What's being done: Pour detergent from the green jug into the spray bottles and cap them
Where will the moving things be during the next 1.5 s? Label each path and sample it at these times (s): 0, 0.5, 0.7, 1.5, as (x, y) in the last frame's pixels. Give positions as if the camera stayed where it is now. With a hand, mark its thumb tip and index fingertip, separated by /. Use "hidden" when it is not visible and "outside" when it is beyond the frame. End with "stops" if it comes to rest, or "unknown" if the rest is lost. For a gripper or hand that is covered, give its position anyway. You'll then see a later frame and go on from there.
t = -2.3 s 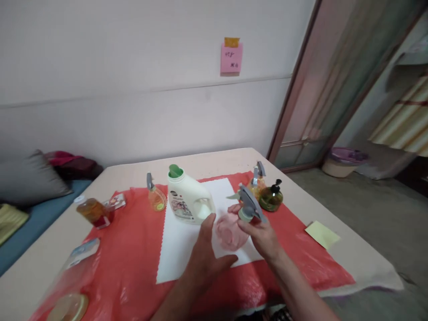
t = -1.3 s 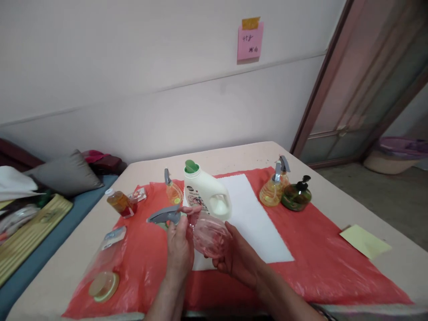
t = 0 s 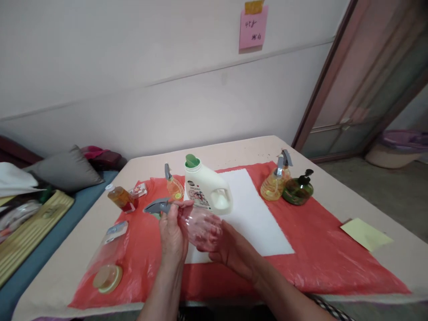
clear pink spray bottle: (201, 228) (208, 224) (217, 211) (210, 159)
gray trigger spray head with tube: (158, 208) (130, 213) (118, 217) (129, 208)
left hand: (176, 203)/(182, 204) (135, 201)/(148, 203) (123, 206)/(141, 204) (138, 198)/(152, 200)
right hand: (220, 220)/(206, 218) (223, 240)/(223, 211) (232, 220)/(231, 203) (219, 160)/(220, 141)

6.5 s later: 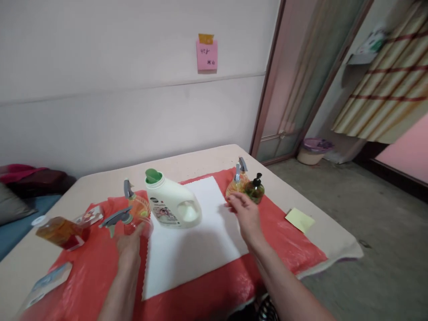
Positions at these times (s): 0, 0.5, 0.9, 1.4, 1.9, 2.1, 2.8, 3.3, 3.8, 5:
clear yellow spray bottle: (235, 189) (233, 192) (222, 209) (197, 246) (177, 251) (168, 253) (165, 254) (185, 234) (180, 185) (145, 159)
gray trigger spray head with tube: (237, 171) (237, 172) (221, 186) (187, 214) (123, 236) (108, 242) (106, 242) (60, 262) (76, 252) (69, 256)
right hand: (230, 195)/(229, 196) (231, 192)/(233, 187) unknown

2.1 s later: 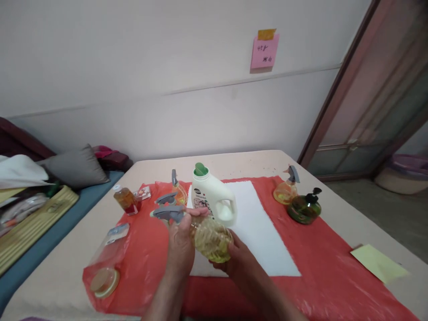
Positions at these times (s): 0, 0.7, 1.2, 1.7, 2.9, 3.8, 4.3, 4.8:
clear yellow spray bottle: (213, 240) (209, 240) (225, 229) (229, 181) (201, 151) (242, 219) (239, 225) (225, 229)
gray trigger spray head with tube: (169, 214) (167, 213) (138, 218) (144, 215) (135, 218) (142, 217) (151, 216) (184, 215)
left hand: (190, 212)/(197, 214) (185, 210)/(193, 211) (150, 206)/(167, 206) (156, 204)/(171, 205) (149, 204)/(168, 206) (151, 206)/(170, 206) (160, 205)/(178, 208) (194, 209)/(208, 209)
right hand: (225, 243)/(217, 231) (227, 235)/(213, 227) (236, 223)/(230, 218) (236, 181)/(242, 170) (197, 153)/(195, 134) (257, 216)/(253, 208) (256, 224)/(252, 213) (236, 243)/(243, 218)

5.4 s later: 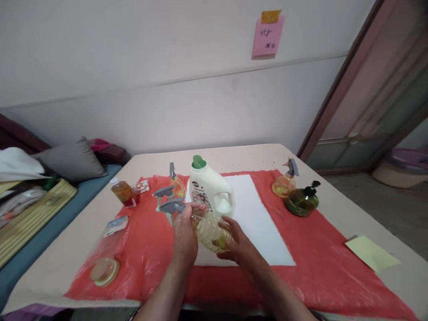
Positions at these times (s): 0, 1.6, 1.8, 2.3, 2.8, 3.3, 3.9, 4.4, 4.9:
clear yellow spray bottle: (213, 234) hidden (171, 227) stops
gray trigger spray head with tube: (172, 207) hidden (156, 216) stops
dark green dispenser bottle: (302, 202) (302, 202) (302, 202) (302, 202) (303, 200) (243, 227) (230, 238) (221, 227) (219, 232)
black pump head with tube: (312, 188) (312, 188) (312, 188) (312, 188) (319, 187) (246, 199) (200, 208) (185, 207) (188, 204)
right hand: (222, 235)/(220, 221) (236, 222)/(233, 225) (255, 212)/(253, 214) (316, 199)/(314, 194) (302, 195)/(302, 187) (272, 232)/(257, 211) (243, 226)/(226, 232) (245, 222)/(223, 219) (241, 232)/(226, 216)

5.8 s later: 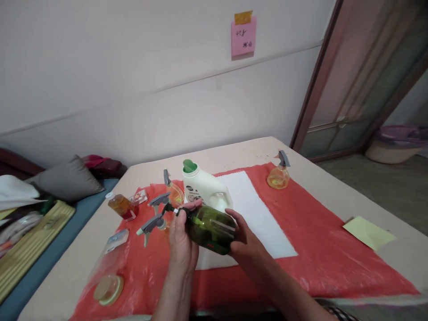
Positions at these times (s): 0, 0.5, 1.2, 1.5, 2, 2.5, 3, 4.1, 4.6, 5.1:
dark green dispenser bottle: (212, 229) (213, 234) (221, 182) (202, 164) (187, 153) (177, 151) (170, 153) (225, 211) (217, 225) (219, 224)
black pump head with tube: (172, 210) (172, 209) (156, 212) (153, 212) (153, 212) (146, 214) (143, 216) (168, 208) (181, 206) (183, 205)
left hand: (183, 208)/(192, 205) (182, 208)/(192, 205) (170, 205)/(175, 203) (168, 205)/(174, 203) (168, 205)/(173, 206) (162, 206)/(168, 207) (155, 208)/(164, 209) (182, 203)/(184, 203) (193, 206)/(198, 203) (194, 206)/(200, 204)
right hand: (231, 239)/(225, 213) (231, 226)/(215, 222) (237, 185)/(236, 174) (214, 163)/(215, 149) (191, 156)/(191, 132) (180, 151)/(175, 135) (172, 154)/(168, 136) (242, 209)/(234, 198) (238, 212)/(219, 220) (232, 223)/(227, 206)

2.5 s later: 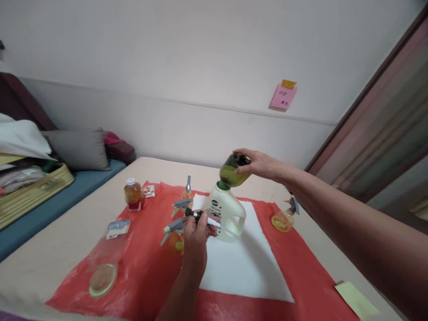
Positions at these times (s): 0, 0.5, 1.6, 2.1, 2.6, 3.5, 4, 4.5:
dark green dispenser bottle: (235, 169) (230, 169) (254, 237) (245, 248) (246, 247) (236, 256) (217, 254) (210, 245)
black pump head with tube: (193, 214) (190, 215) (205, 216) (218, 218) (219, 218) (219, 224) (215, 233) (206, 232)
left hand: (206, 212)/(206, 214) (202, 212)/(203, 215) (220, 215)/(217, 215) (230, 222)/(230, 220) (231, 222)/(231, 221) (233, 229)/(231, 226) (222, 238)/(222, 238) (220, 246)/(201, 225)
right hand: (235, 170)/(230, 154) (229, 170)/(225, 153) (271, 240)/(261, 226) (265, 242)/(240, 242) (262, 250)/(248, 232) (248, 257)/(230, 238) (220, 279)/(221, 239) (229, 261)/(226, 237)

